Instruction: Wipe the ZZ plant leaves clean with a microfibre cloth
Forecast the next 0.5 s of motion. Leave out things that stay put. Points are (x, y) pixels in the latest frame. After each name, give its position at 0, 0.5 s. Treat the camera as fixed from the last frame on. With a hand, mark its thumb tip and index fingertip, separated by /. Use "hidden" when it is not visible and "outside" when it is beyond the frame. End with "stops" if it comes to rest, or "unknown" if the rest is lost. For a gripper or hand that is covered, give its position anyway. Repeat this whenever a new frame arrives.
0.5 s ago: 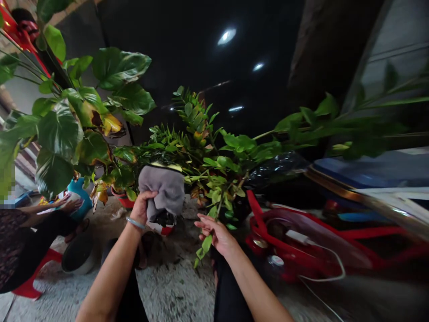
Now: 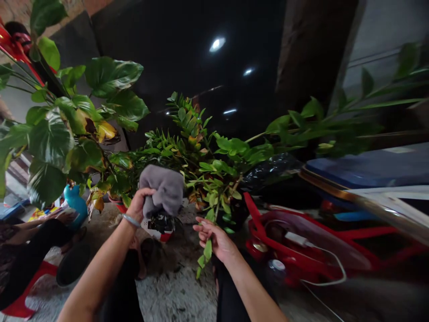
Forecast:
grey and yellow microfibre cloth: (165, 202) (172, 209)

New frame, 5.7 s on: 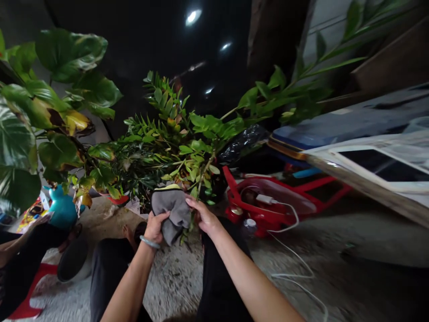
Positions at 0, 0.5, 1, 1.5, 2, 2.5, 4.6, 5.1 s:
grey and yellow microfibre cloth: (172, 211) (159, 193) (152, 189) (146, 186) (152, 168) (128, 165) (151, 176) (150, 173)
left hand: (172, 213)/(167, 206) (155, 187)/(155, 186) unknown

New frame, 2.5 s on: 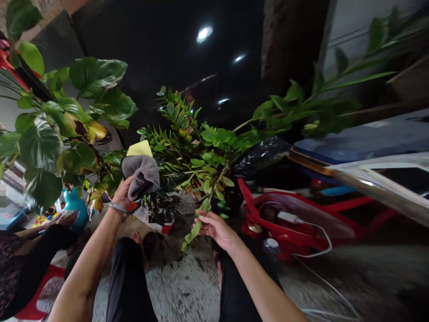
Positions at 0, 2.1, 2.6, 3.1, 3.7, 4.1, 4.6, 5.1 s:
grey and yellow microfibre cloth: (141, 172) (163, 184) (162, 181) (154, 204) (145, 192) (153, 220) (156, 227) (170, 207)
left hand: (141, 178)/(140, 175) (157, 184)/(154, 179) (156, 183)/(153, 177) (148, 206)/(148, 198) (138, 193)/(136, 185) (145, 219)/(145, 205) (149, 225)/(148, 212) (164, 204)/(163, 197)

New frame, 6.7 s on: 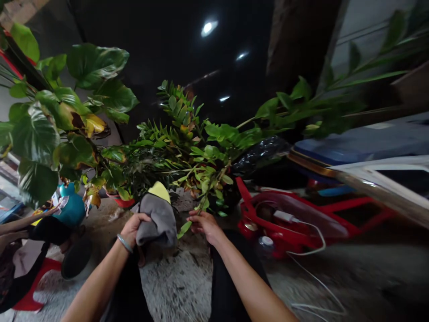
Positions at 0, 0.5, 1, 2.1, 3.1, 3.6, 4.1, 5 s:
grey and yellow microfibre cloth: (157, 216) (174, 199) (169, 193) (138, 182) (126, 188) (137, 186) (160, 197) (164, 201)
left hand: (148, 218)/(154, 209) (168, 203)/(170, 195) (163, 200)/(164, 191) (137, 200)/(136, 191) (120, 197)/(120, 186) (131, 198)/(133, 183) (150, 202)/(152, 189) (159, 205)/(158, 194)

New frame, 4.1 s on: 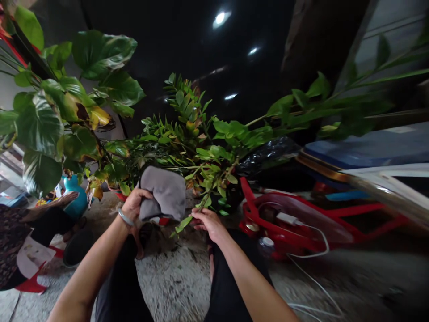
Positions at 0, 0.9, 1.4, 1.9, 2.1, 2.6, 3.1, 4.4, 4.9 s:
grey and yellow microfibre cloth: (162, 192) (167, 197) (151, 188) (156, 210) (158, 219) (157, 215) (144, 193) (177, 213) (179, 238)
left hand: (152, 197)/(155, 184) (161, 201)/(161, 190) (146, 198)/(145, 188) unknown

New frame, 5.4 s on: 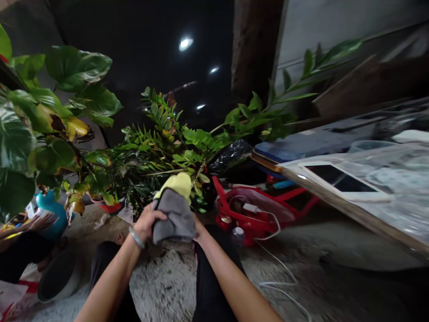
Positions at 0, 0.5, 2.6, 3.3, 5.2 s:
grey and yellow microfibre cloth: (174, 211) (166, 216) (157, 213) (129, 197) (134, 179)
left hand: (167, 220)/(167, 206) (156, 227)/(158, 212) (149, 230)/(148, 217) (123, 203)/(121, 190) (131, 187)/(129, 182)

